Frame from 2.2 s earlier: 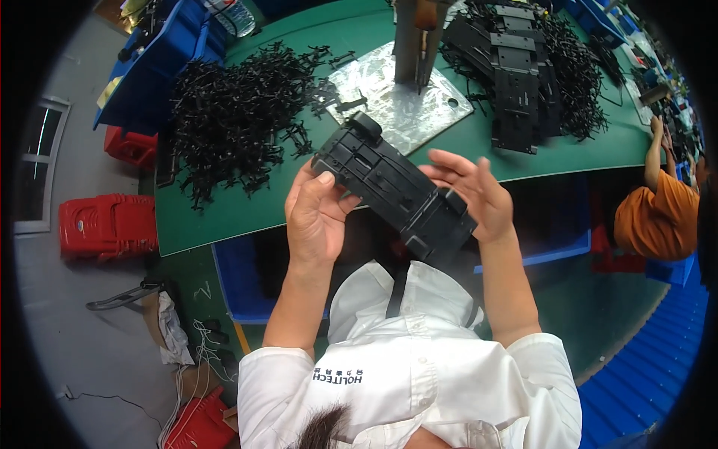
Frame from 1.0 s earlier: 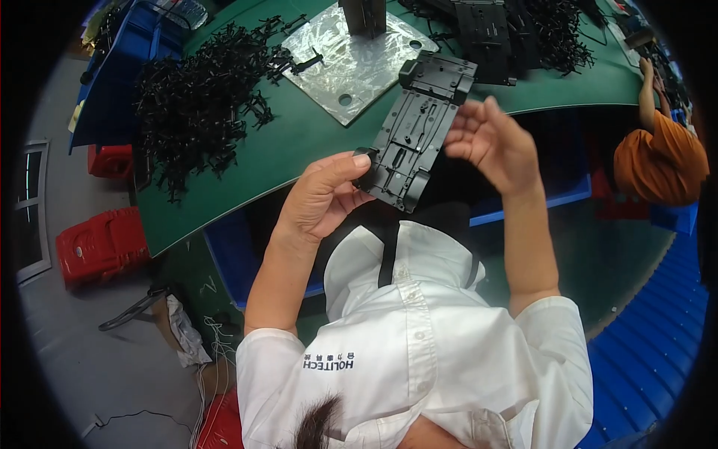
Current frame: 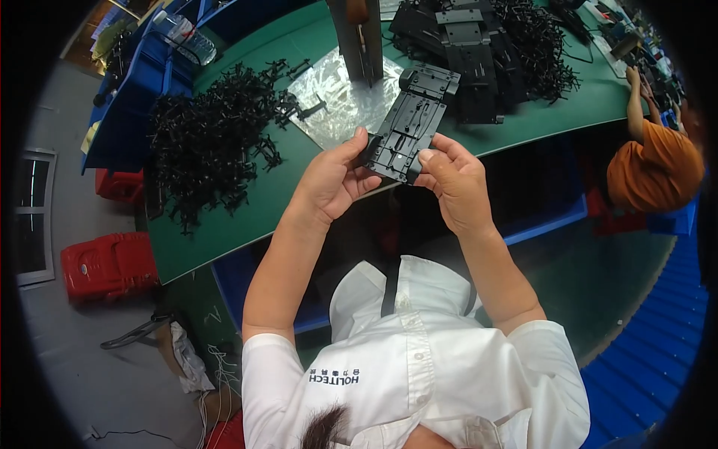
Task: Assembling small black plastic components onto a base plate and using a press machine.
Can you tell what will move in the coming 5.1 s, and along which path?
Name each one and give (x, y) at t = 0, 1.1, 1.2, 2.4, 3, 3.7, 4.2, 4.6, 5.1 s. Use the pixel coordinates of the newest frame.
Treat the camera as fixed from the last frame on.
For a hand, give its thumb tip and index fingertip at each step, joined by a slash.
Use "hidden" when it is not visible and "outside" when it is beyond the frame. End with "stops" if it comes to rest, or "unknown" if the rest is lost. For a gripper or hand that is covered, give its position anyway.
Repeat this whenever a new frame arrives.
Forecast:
black plastic toy car chassis plate: (412, 122) (408, 82) (408, 82) (407, 76) stops
left hand: (361, 129)/(378, 141) (359, 91)/(373, 96) (359, 91)/(372, 96) (357, 82)/(373, 89) stops
right hand: (427, 153)/(425, 136) (408, 109)/(417, 98) (408, 108)/(417, 97) (407, 98)/(412, 90) (407, 96)/(410, 89) (408, 95)/(410, 88) (407, 93)/(418, 87) (410, 94)/(408, 88) (410, 94)/(408, 89)

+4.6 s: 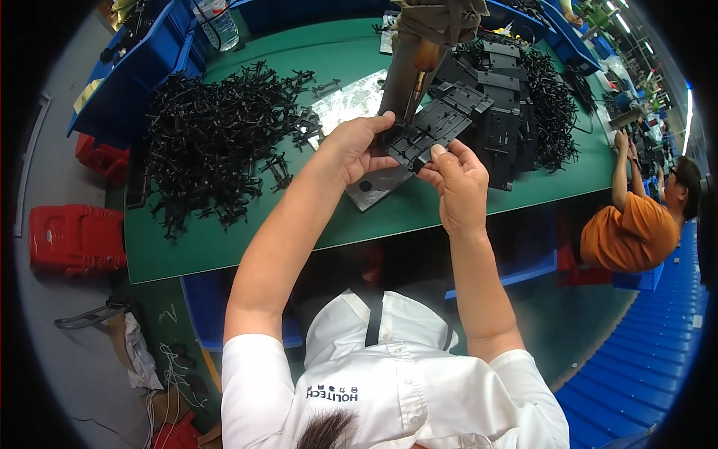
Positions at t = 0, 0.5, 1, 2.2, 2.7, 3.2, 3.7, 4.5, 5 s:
black plastic toy car chassis plate: (439, 125) (439, 124) (428, 143) (372, 178) (368, 143) (372, 129) (369, 124) stops
left hand: (389, 115)/(398, 125) (390, 116)/(399, 126) (384, 138)/(394, 148) (379, 216)/(389, 213) (383, 172)/(394, 168) (381, 148)/(390, 151) (382, 142)/(391, 146) unknown
right hand: (439, 147)/(434, 139) (440, 148)/(435, 139) (434, 173)/(434, 158) (432, 178)/(412, 183) (428, 142)/(411, 149) (426, 131)/(413, 139) (424, 128)/(410, 132) stops

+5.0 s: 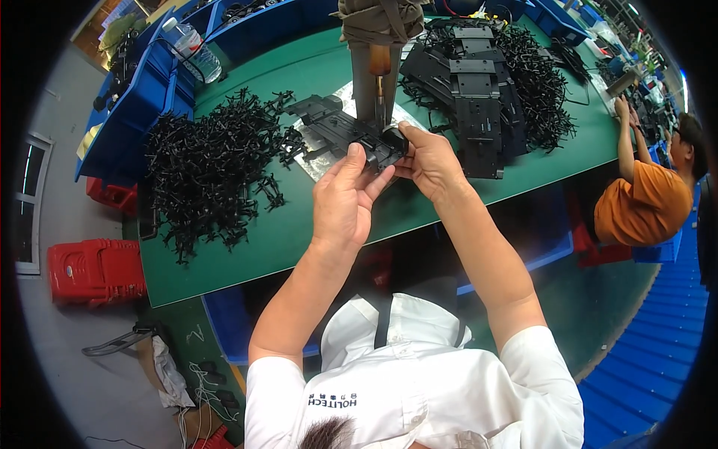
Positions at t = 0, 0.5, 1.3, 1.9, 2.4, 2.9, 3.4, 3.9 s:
black plastic toy car chassis plate: (346, 132) (347, 131) (346, 131) (346, 129) (346, 129) (344, 165) (340, 227) (346, 237)
right hand: (404, 125)/(391, 133) (405, 124)/(391, 133) (405, 124)/(391, 131) (405, 124)/(391, 131) (405, 123)/(390, 129) (403, 156)/(393, 166) (409, 226)/(396, 229) (415, 241)/(398, 236)

